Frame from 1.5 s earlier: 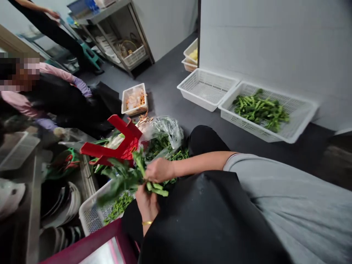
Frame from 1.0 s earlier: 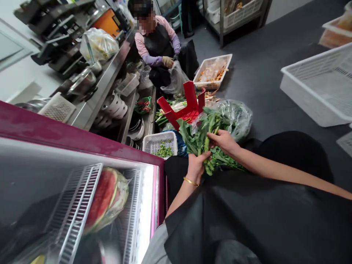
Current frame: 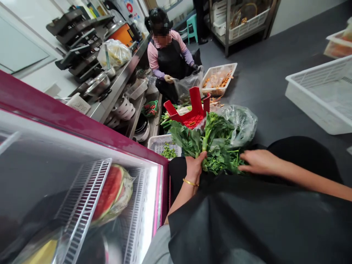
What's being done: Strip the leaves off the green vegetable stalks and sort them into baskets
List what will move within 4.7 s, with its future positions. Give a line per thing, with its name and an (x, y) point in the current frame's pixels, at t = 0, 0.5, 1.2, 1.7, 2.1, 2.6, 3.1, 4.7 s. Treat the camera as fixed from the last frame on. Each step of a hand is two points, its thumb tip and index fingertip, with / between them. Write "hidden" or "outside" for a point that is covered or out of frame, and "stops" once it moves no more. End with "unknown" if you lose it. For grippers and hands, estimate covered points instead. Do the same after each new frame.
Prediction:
bunch of leafy green stalks: (198, 139) (201, 140) (203, 143) (206, 144) (204, 145) (227, 136) (216, 137) (204, 144)
left hand: (206, 151)/(202, 150) (205, 150)/(205, 151) (210, 153)/(206, 149) (201, 155)/(205, 159) (210, 155)/(205, 149) (227, 153)/(223, 147) (223, 148)/(224, 145) (214, 150)/(210, 149)
right hand: (229, 164)/(240, 165) (213, 156)/(220, 157) (214, 123)/(219, 131) (214, 130)/(210, 134) (213, 136)/(212, 140) (250, 132)/(243, 133) (261, 131)/(250, 139) (215, 132)/(216, 142)

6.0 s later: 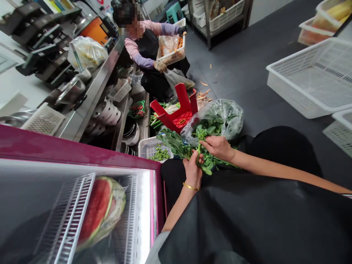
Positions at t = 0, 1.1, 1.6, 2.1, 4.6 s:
bunch of leafy green stalks: (191, 147) (191, 147) (200, 141) (211, 148) (205, 145)
left hand: (198, 150)/(196, 151) (198, 150)/(196, 150) (206, 153)/(208, 151) (217, 162)/(231, 160) (216, 160)/(217, 148)
right hand: (200, 142)/(210, 147) (196, 144)/(204, 148) (213, 139)/(214, 144) (243, 141)/(239, 143) (240, 142)/(236, 142)

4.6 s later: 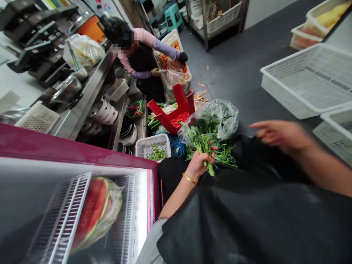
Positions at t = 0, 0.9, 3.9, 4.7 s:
bunch of leafy green stalks: (201, 144) (190, 151) (207, 136) (190, 146)
left hand: (211, 159)/(213, 147) (200, 151)/(202, 152) (206, 145)/(206, 150) (192, 145)/(194, 150)
right hand: (234, 141)/(231, 141) (193, 142)/(199, 146) unknown

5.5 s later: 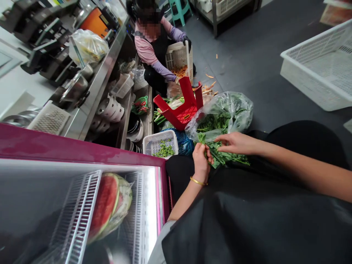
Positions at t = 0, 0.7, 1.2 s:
bunch of leafy green stalks: (205, 145) (243, 122) hidden
left hand: (204, 144)/(207, 149) (233, 125)/(240, 125) (206, 136)/(207, 138)
right hand: (217, 150)/(219, 148) (247, 130)/(253, 136) (253, 101)/(254, 101)

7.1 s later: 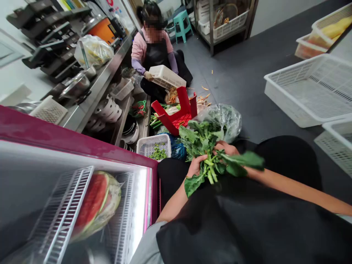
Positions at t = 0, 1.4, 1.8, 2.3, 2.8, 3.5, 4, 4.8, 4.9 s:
bunch of leafy green stalks: (206, 148) (191, 154) (200, 145) (196, 147) (195, 146) (193, 145) (199, 150) (196, 147) (197, 148)
left hand: (208, 156)/(210, 154) (194, 159)/(196, 154) (211, 152)/(209, 146) (203, 152)/(208, 153) (199, 157)/(206, 156) (191, 150)/(198, 151) (203, 154)/(208, 152) (201, 152)/(206, 152) (200, 152)/(206, 152)

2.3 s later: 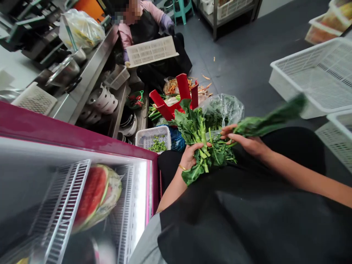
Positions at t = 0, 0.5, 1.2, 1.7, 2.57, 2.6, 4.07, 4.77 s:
left hand: (205, 145)/(210, 145) (202, 149)/(208, 148) (192, 142)/(200, 143) (205, 146)/(210, 144) (203, 145)/(208, 144) (202, 144)/(208, 144) (215, 143)/(215, 144) (209, 146)/(205, 146)
right hand: (221, 136)/(217, 136) (214, 140)/(219, 139) (223, 156)/(215, 148) (213, 135)/(216, 138) (205, 131)/(213, 137) (206, 133)/(214, 140) (260, 119)/(256, 122) (201, 135)/(209, 138)

